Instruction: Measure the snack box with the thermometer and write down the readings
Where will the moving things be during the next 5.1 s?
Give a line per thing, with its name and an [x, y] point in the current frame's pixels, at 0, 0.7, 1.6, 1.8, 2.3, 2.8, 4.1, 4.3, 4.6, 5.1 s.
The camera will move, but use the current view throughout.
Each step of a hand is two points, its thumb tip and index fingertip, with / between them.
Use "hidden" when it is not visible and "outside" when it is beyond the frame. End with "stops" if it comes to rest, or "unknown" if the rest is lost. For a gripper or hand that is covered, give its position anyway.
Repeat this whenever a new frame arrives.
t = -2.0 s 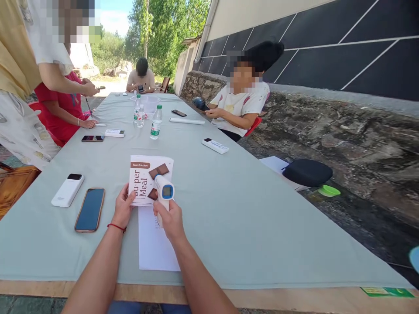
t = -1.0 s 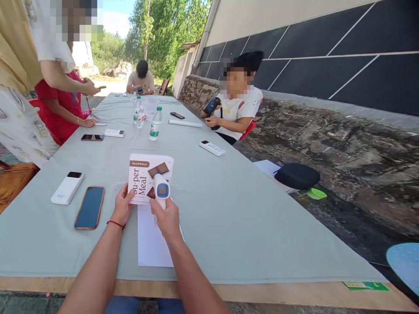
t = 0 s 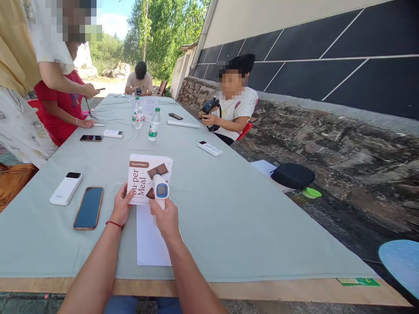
white and blue infrared thermometer: [161, 192] [162, 194] [162, 221] [182, 207] [205, 209] [204, 210] [209, 218] stops
black pen: hidden hidden hidden [165, 217] [165, 217] [165, 217] [195, 228] [189, 229] [186, 228] [184, 229]
right hand: [151, 199]/[150, 200] [151, 201]/[151, 203] [149, 235]/[145, 227] [175, 217]/[179, 204] [206, 220]/[208, 211] [202, 217]/[206, 209] [170, 222]/[171, 223] [165, 224]/[164, 222] [163, 226]/[163, 226] [162, 228]/[161, 229]

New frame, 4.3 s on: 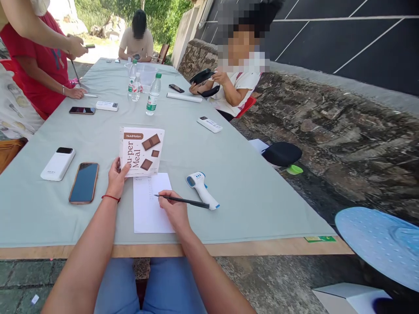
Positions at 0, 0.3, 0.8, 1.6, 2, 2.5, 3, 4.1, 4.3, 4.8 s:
black pen: [182, 201] [179, 200] [177, 201] [175, 205] [174, 205] [173, 205] [173, 205] [175, 206] stops
right hand: [160, 197]/[159, 195] [157, 198]/[158, 199] [156, 201]/[155, 202] stops

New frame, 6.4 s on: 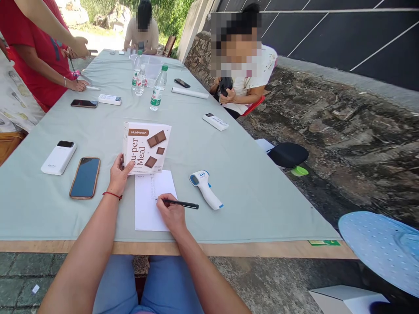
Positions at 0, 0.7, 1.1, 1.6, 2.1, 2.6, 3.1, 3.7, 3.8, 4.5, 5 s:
white and blue infrared thermometer: [206, 189] [206, 189] [206, 189] [206, 189] [200, 181] [203, 164] [167, 154] [157, 170] [156, 171] stops
black pen: [177, 203] [178, 203] [194, 195] [170, 188] [175, 188] stops
right hand: [159, 199]/[158, 201] [161, 199]/[158, 201] [170, 192]/[168, 197] [170, 195]/[170, 195] [194, 184]/[201, 185] [190, 171]/[191, 172] [154, 163]/[152, 168] [145, 179]/[147, 188] [144, 179]/[146, 187] [141, 178]/[142, 184] [141, 180]/[142, 186]

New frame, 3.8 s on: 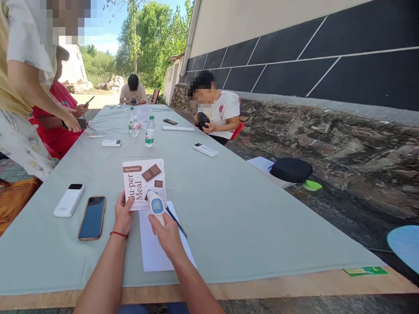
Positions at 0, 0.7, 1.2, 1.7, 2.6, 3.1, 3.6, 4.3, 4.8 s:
white and blue infrared thermometer: [156, 207] [156, 208] [155, 210] [157, 210] [156, 209] [155, 209] [156, 210] [161, 212] [160, 231]
right hand: [149, 214]/[152, 222] [146, 213]/[148, 220] [146, 215]/[148, 222] [147, 216]/[147, 219] [147, 215]/[148, 222] [147, 215]/[148, 222] [147, 216]/[147, 220] [149, 217]/[151, 223] [144, 240]/[139, 236]

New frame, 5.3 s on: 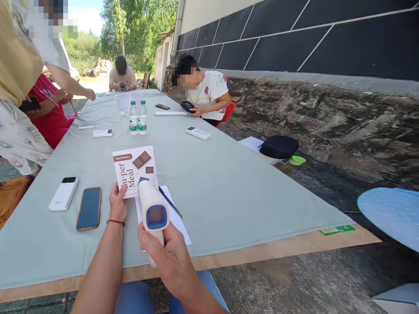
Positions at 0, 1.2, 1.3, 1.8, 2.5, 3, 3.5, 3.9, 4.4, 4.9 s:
white and blue infrared thermometer: [153, 216] [201, 191] [200, 192] [205, 199] stops
black pen: [171, 202] [171, 202] [171, 202] [166, 208] [167, 223] stops
right hand: [140, 229]/[135, 222] [204, 199]/[205, 191] [201, 199]/[202, 193] [183, 212]/[183, 216] [165, 222]/[166, 222] stops

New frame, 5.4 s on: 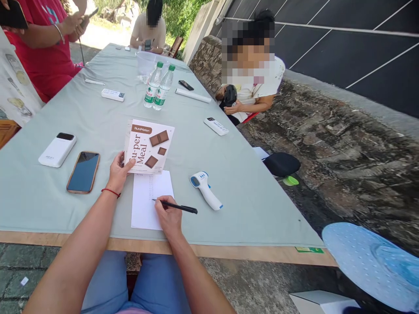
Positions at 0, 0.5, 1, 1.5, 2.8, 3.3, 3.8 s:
black pen: [175, 205] [177, 206] [176, 205] [175, 205] [175, 206] [192, 193] [168, 189]
right hand: [158, 201]/[157, 202] [159, 201]/[158, 202] [159, 201]/[157, 202] [158, 201]/[157, 202] [159, 202]/[158, 203] [174, 194]/[172, 196] [184, 190]/[187, 186]

